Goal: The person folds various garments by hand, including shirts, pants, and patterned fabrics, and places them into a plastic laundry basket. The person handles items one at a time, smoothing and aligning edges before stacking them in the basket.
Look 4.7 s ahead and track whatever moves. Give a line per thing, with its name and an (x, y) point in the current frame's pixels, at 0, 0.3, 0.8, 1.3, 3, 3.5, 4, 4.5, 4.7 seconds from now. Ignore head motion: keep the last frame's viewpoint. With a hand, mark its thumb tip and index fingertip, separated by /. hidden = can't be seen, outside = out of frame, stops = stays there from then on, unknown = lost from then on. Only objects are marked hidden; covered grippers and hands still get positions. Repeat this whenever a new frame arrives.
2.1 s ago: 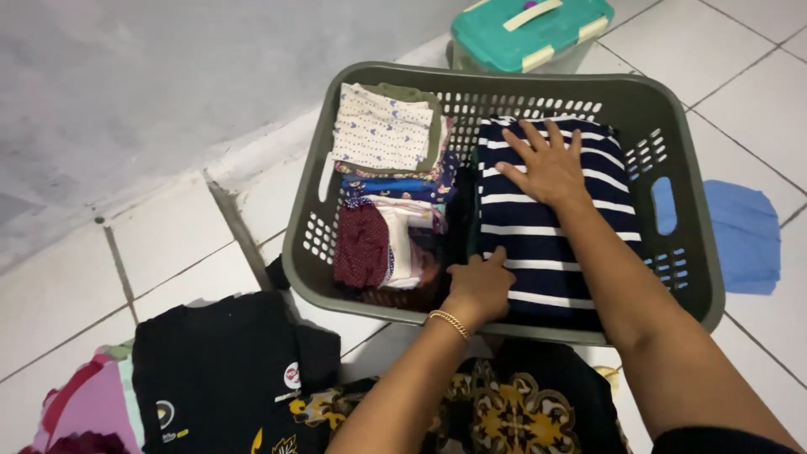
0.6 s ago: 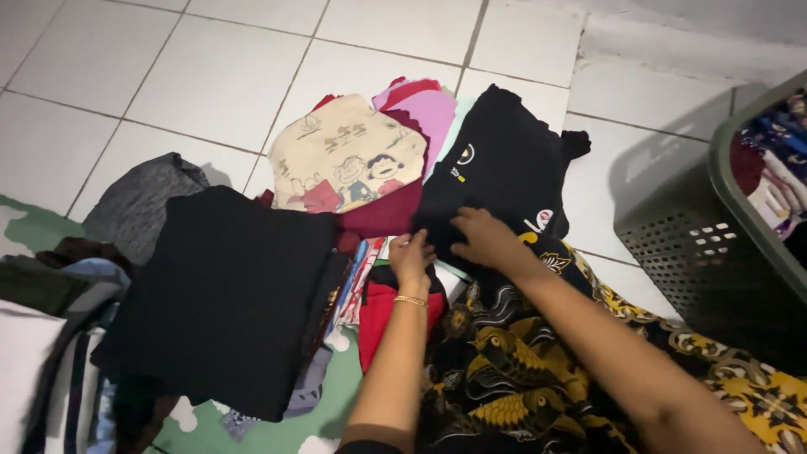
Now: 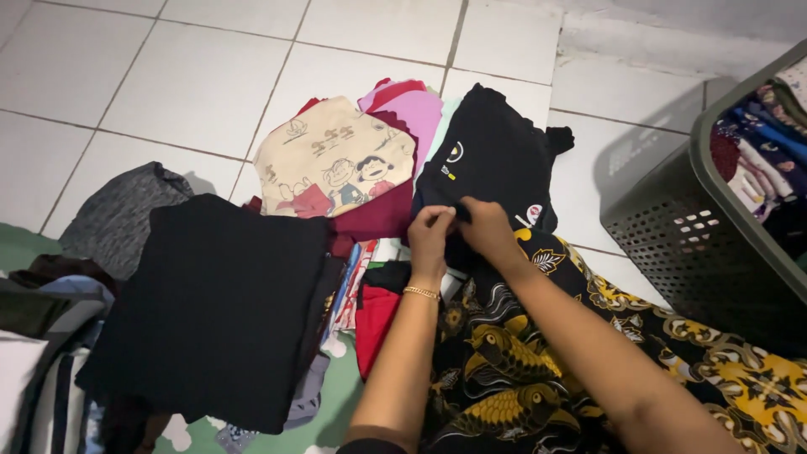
black T-shirt with logos: (492, 164) (487, 164) (502, 164) (553, 152) outside outside outside outside outside
left hand: (455, 208)/(450, 206) (429, 203)/(426, 204) (448, 194)/(457, 160) (516, 106)/(526, 96) outside outside (778, 308)/(790, 317) outside outside
right hand: (460, 222)/(459, 202) (440, 221)/(449, 208) (460, 198)/(461, 200) (573, 171)/(585, 156) outside outside outside outside outside

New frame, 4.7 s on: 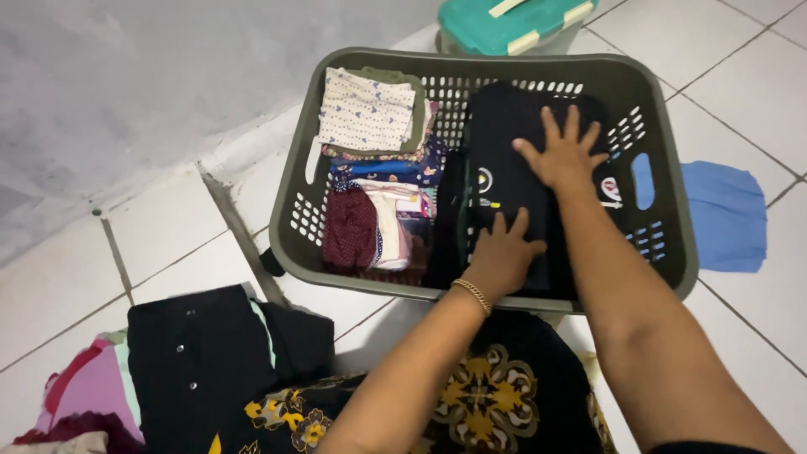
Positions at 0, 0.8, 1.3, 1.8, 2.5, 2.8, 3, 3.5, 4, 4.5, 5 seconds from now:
black T-shirt with logos: (530, 189) (529, 228) (529, 228) (529, 228) (529, 228) (529, 228) (529, 228) (529, 228) (529, 228) (529, 228) hidden
black buttoned shirt: (202, 366) (202, 366) (226, 349) (221, 353) (234, 329) (209, 330) (210, 303) (276, 259) (490, 124) (618, 3) (550, 164)
left hand: (518, 272)/(541, 249) (441, 278)/(433, 262) (198, 441)/(184, 443) (215, 446)/outside (207, 413)/(198, 416) (137, 411)/(93, 403) (93, 383)/(66, 362) (9, 390)/outside (354, 152)/(339, 45) (573, 45)/(569, 3) (523, 244)/(518, 244)
right hand: (517, 139)/(546, 112) (479, 179)/(484, 143) (266, 348)/(254, 337) outside/(221, 441) (238, 445)/(233, 402) (236, 375)/(226, 348) (244, 312)/(220, 294) (269, 217)/(243, 204) outside/(701, 9) outside (627, 239)/(608, 233)

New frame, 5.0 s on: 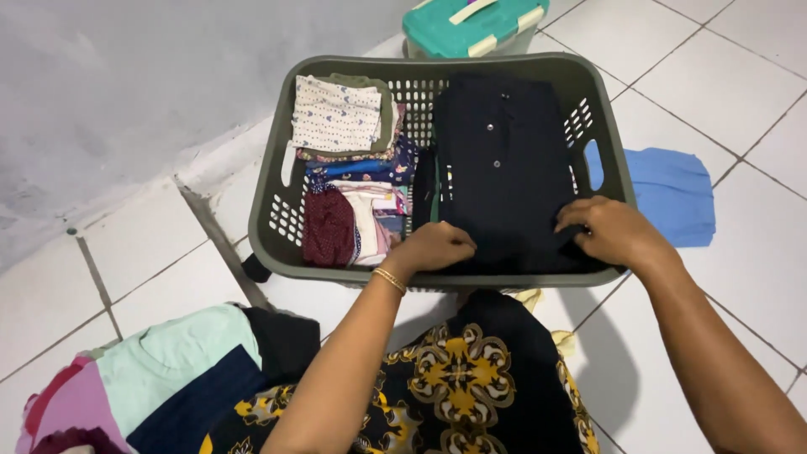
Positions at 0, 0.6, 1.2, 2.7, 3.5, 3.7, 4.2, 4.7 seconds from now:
navy ribbed garment: (202, 406) (202, 406) (202, 406) (196, 412) (177, 369) (184, 363) (128, 408) (169, 415)
left hand: (478, 250)/(475, 251) (491, 264)/(487, 259) (390, 245)/(394, 238) (187, 448)/(179, 442) (81, 448)/outside (94, 439)/outside (54, 433)/(36, 443) (77, 448)/(17, 386)
right hand: (577, 240)/(560, 235) (549, 250)/(546, 197) (521, 228)/(510, 185) (224, 427)/(210, 414) (202, 316)/(199, 309) (197, 305)/(191, 306) outside (87, 431)/(59, 426)

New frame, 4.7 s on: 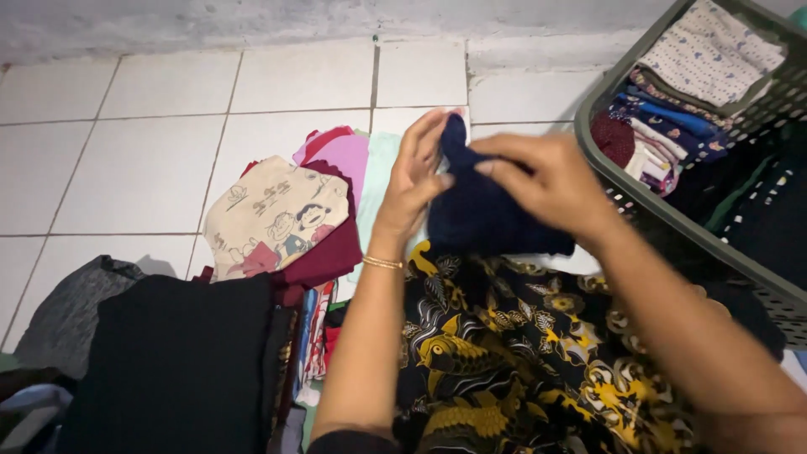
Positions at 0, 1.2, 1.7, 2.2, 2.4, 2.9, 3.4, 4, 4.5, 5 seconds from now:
navy ribbed garment: (485, 202) outside outside outside outside outside outside outside stops
mint green shirt: (381, 183) (381, 183) (381, 183) (381, 183) (381, 183) (381, 183) (381, 183) (381, 183) (418, 207) (423, 200)
left hand: (458, 175)/(443, 110) outside outside (740, 255)/(770, 262) (741, 279)/(747, 274) (760, 284)/outside (774, 287)/outside (558, 186)/(559, 168) (371, 282)/(355, 279) (388, 274)/(380, 277)
right hand: (482, 167)/(471, 152) outside outside outside outside outside outside (772, 109)/(790, 78) (532, 171)/(525, 156) (463, 243)/(455, 235)

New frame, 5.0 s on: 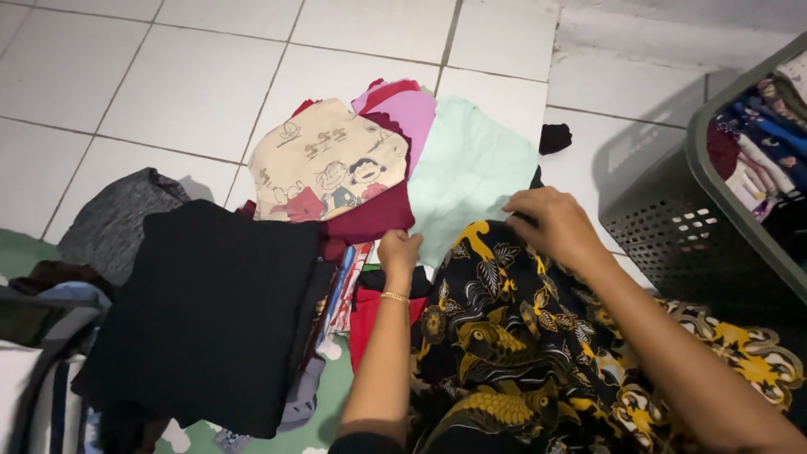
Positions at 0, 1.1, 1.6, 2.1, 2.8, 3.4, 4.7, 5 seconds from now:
mint green shirt: (469, 170) (641, 118) (636, 119) (652, 198) (642, 113) (675, 101) (648, 169) (752, 194)
left hand: (418, 237)/(409, 239) (612, 31)/outside (579, 46)/(586, 36) (742, 123)/(693, 129) outside outside outside outside
right hand: (510, 223)/(504, 213) outside (795, 98)/(786, 90) (734, 110)/(732, 98) (692, 192)/(686, 179) (682, 213)/(703, 193) (750, 169)/outside outside

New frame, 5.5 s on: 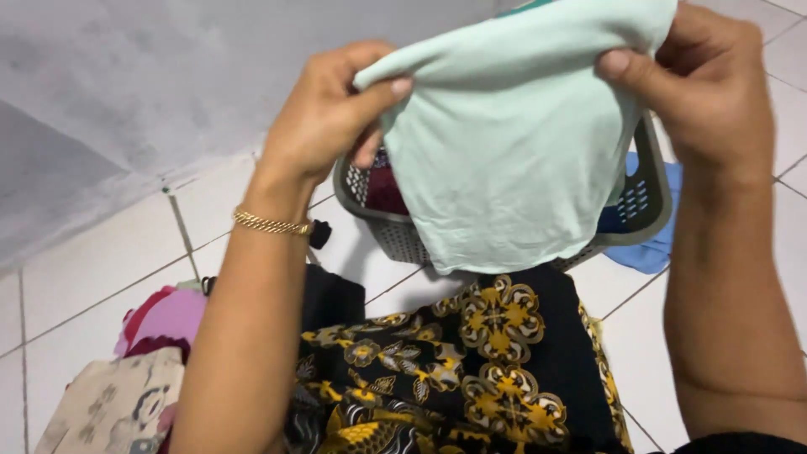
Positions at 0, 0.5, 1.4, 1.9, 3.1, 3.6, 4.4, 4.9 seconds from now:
mint green shirt: (511, 139) (622, 13) (565, 165) (560, 168) hidden hidden (499, 220) hidden
black drawstring pants: (328, 300) (328, 300) (328, 300) (328, 300) (274, 333) (245, 333) (236, 326) (301, 437)
left hand: (410, 88)/(416, 79) (554, 27)/(563, 8) (547, 243)/(526, 247) (546, 244)/(533, 245) (274, 411)/(262, 431) (285, 364)/(281, 365) (225, 354)/(233, 347) outside

